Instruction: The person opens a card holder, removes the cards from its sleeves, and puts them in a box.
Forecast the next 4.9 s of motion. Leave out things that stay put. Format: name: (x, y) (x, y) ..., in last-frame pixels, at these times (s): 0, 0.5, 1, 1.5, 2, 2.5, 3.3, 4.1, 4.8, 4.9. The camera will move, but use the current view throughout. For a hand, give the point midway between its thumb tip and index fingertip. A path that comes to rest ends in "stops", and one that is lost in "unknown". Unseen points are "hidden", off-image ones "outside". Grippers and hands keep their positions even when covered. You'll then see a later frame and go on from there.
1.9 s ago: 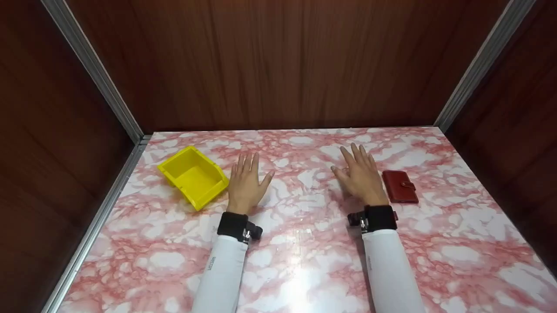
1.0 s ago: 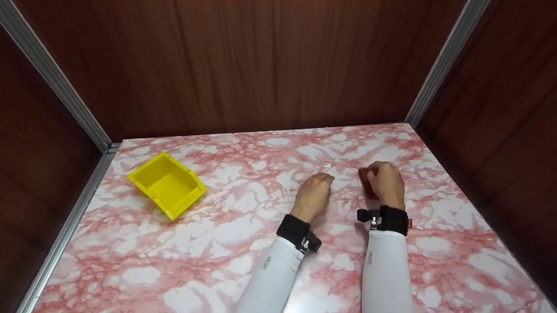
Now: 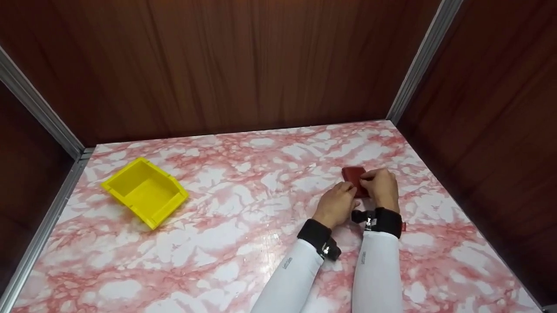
red card holder: (356, 182) (353, 186) (350, 186) (336, 186) (320, 187) (316, 186) (285, 194) (253, 207) stops
left hand: (360, 192) (353, 192) (350, 192) (336, 190) (322, 190) (319, 188) (287, 196) (257, 206) stops
right hand: (365, 176) (361, 179) (357, 180) (342, 180) (326, 180) (322, 181) (292, 187) (261, 196) stops

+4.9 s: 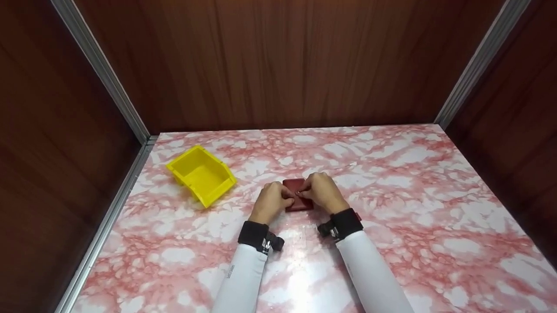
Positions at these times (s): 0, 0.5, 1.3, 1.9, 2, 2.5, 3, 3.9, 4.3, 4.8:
right hand: (302, 189) (304, 189) (303, 189) (301, 189) (301, 189) (302, 189) (304, 189) (307, 189) (314, 186) (325, 186)

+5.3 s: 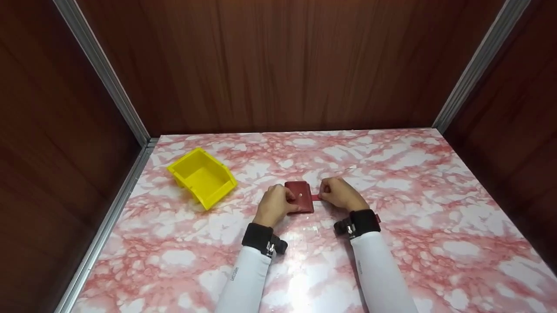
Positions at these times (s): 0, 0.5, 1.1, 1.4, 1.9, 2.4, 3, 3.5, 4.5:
red card holder: (299, 197) (300, 197) (300, 196) (300, 196) (300, 195) (300, 196) (299, 195) (292, 197) (287, 199)
left hand: (302, 201) (302, 201) (309, 198) (311, 199) (311, 200) (310, 200) (302, 199) (279, 189) (267, 196)

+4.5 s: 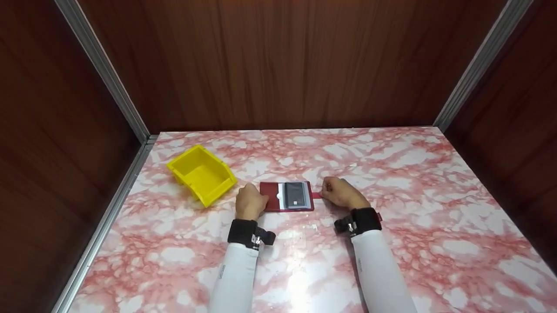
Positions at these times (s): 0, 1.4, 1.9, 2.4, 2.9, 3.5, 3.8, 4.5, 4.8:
left hand: (267, 193) (273, 188) (274, 186) (286, 184) (287, 189) stops
right hand: (327, 191) (327, 191) (325, 190) (309, 188) (305, 191) stops

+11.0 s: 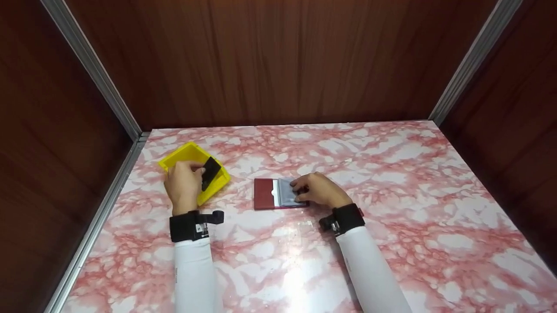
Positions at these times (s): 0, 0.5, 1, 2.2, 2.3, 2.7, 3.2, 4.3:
black card: (209, 172) (211, 175) (215, 177) (216, 179) (216, 179) (211, 186) stops
left hand: (207, 163) (209, 167) (213, 168) (209, 174) (208, 173) (202, 163) (232, 154) (271, 187)

